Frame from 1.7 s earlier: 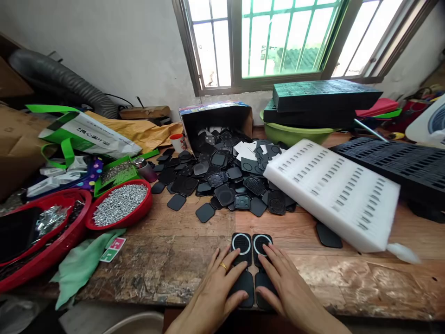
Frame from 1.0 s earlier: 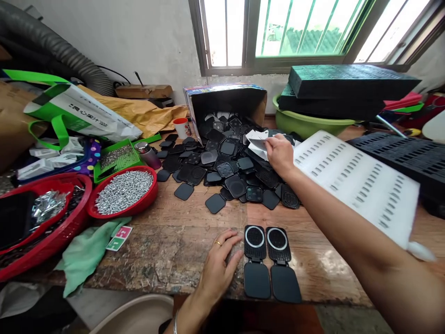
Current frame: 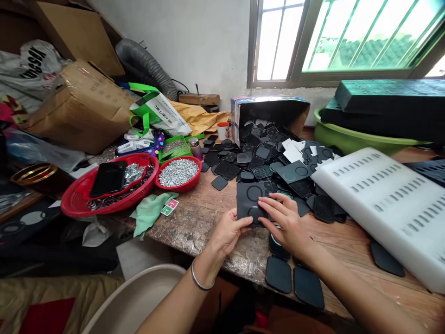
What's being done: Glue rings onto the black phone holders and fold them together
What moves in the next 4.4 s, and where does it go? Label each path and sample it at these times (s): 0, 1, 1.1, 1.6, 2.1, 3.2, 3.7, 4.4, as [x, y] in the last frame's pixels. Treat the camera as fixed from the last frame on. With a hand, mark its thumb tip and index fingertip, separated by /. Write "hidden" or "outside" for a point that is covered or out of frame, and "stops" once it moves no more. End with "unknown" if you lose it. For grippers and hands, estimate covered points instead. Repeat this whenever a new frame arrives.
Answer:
black cover pad with embossed circle: [252, 214] [235, 240] [237, 257] [214, 247] [220, 257] [158, 280] [219, 288] [273, 299]
black cover pad with embossed circle: [251, 193] [227, 205] [220, 202] [236, 205] [236, 218] [254, 243] [253, 258] [316, 233]
white pad backing sheet: [251, 203] [233, 216] [228, 213] [243, 216] [243, 240] hidden hidden hidden
left hand: [256, 219]/[254, 209] [226, 207]/[229, 210] [224, 207]/[224, 207] [236, 220]/[232, 216] [242, 229]/[240, 226] [176, 257]/[181, 254] [254, 259]/[251, 256] [287, 277]/[280, 232]
right hand: [263, 220]/[258, 206] [256, 257]/[241, 256] [259, 253]/[251, 252] [225, 241]/[224, 238] [240, 225]/[238, 226] [270, 255]/[268, 252] [265, 293]/[261, 279] [327, 238]/[330, 238]

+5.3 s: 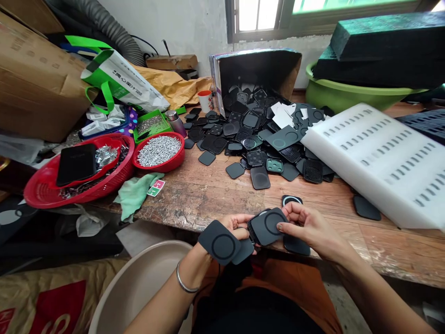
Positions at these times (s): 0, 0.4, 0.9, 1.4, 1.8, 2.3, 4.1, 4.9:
black hinged phone holder with ring: [253, 241] [256, 242] [256, 242] [257, 242] [257, 242] [255, 234] hidden [193, 201]
black cover pad with embossed circle: [220, 243] [221, 245] [223, 245] [224, 244] [227, 246] [230, 249] hidden [242, 277]
black cover pad with embossed circle: [268, 226] [270, 229] [270, 229] [270, 229] [270, 230] [262, 222] hidden [196, 190]
left hand: [259, 235]/[265, 220] [262, 240]/[270, 225] [264, 241]/[273, 225] [264, 236]/[271, 225] [264, 235]/[268, 222] [258, 227]/[264, 213] unknown
right hand: [276, 224]/[284, 222] [276, 226]/[284, 225] [276, 229]/[283, 224] [277, 227]/[284, 225] [277, 227]/[280, 224] [279, 225]/[275, 215] [304, 204]/[305, 212] [278, 273]/[270, 272]

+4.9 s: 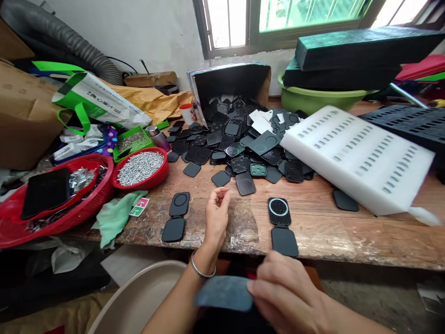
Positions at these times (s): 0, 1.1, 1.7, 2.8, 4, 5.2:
black hinged phone holder with ring: [282, 226] [240, 253] [239, 256] [241, 256] [243, 257] [230, 257]
black cover pad with embossed circle: [224, 293] [263, 229] [255, 242] [256, 244] [254, 240] [239, 236]
left hand: [234, 195]/[232, 191] [242, 255]/[254, 221] [242, 258]/[255, 233] [246, 255]/[260, 234] [246, 252]/[257, 229] [228, 241]/[233, 227]
right hand: [261, 283]/[251, 284] [273, 221]/[277, 227] [265, 231]/[275, 239] [263, 233]/[276, 241] [261, 231]/[270, 241] [249, 206]/[251, 224]

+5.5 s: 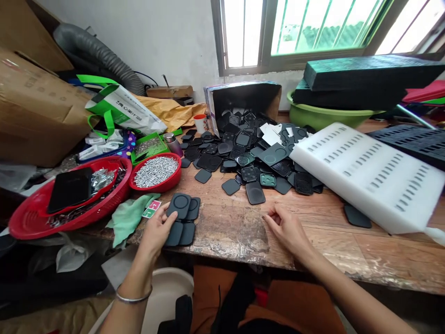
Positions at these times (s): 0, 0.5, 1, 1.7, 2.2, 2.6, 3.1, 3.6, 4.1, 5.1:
black hinged phone holder: [255, 192] [254, 190] [245, 210] [240, 221] [242, 224] [243, 226] [241, 226] [233, 220] [233, 220] [230, 222]
black hinged phone holder: hidden hidden hidden hidden [236, 158] [275, 224] [278, 228] [262, 226] [259, 226] [251, 221]
black hinged phone holder: hidden hidden hidden hidden hidden hidden hidden [289, 213] [286, 229] [278, 232]
sheet of two black cover pads: [274, 155] [274, 155] [274, 155] [274, 161] [280, 167] stops
left hand: [181, 211]/[176, 202] [232, 208]/[227, 199] [237, 218]/[246, 213] [247, 244]/[247, 217] unknown
right hand: [266, 214]/[271, 218] [252, 198]/[257, 188] [271, 177]/[269, 167] [265, 167]/[271, 157] [244, 163]/[239, 161] [275, 205]/[282, 214] [270, 189]/[269, 185] [306, 218]/[299, 217] [291, 233]/[292, 221] [329, 205]/[319, 204]

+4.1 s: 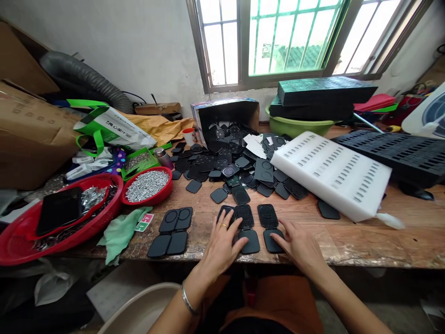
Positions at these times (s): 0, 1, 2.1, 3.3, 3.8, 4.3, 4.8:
black hinged phone holder: [270, 228] [262, 230] [259, 221] stops
black hinged phone holder: hidden [289, 218] [280, 230] [280, 229] [277, 225] [273, 214] [273, 214]
black hinged phone holder: hidden hidden [300, 214] [305, 221] [298, 221] [300, 225] [300, 225]
small white glue bottle: [390, 221] [390, 221] [390, 221] [390, 221] [390, 221] [391, 213] [430, 229]
left hand: [244, 239]/[243, 219] [270, 253]/[264, 224] [286, 256]/[285, 229] [286, 254]/[284, 230] [292, 240]/[294, 220] [299, 245]/[297, 221] [303, 246]/[300, 221]
right hand: [275, 232]/[276, 221] [303, 203]/[296, 204] [310, 219]/[310, 211] [322, 230]/[319, 222] [307, 231]/[298, 218] [390, 222]/[387, 211] [407, 232]/[409, 220]

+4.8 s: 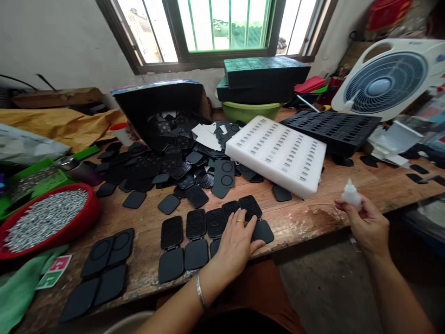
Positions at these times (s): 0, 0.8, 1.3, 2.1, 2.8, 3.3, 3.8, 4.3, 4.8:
small white glue bottle: [351, 195] [265, 187] [261, 187] [257, 185] [265, 191] [252, 193] [262, 185] [254, 192] [247, 190]
left hand: [261, 242]/[256, 216] [255, 237]/[254, 218] [255, 237]/[255, 217] [254, 236]/[255, 217] [254, 236]/[255, 216] [254, 236]/[254, 216] [255, 236]/[255, 217] [242, 253]/[235, 225] [244, 255]/[237, 226]
right hand: [337, 205]/[338, 193] [263, 182]/[263, 186] [255, 182]/[261, 187] [251, 181]/[257, 186] [258, 190]/[265, 194] [245, 193]/[253, 196] [255, 182]/[264, 187] [250, 185]/[254, 191] [239, 187]/[247, 192]

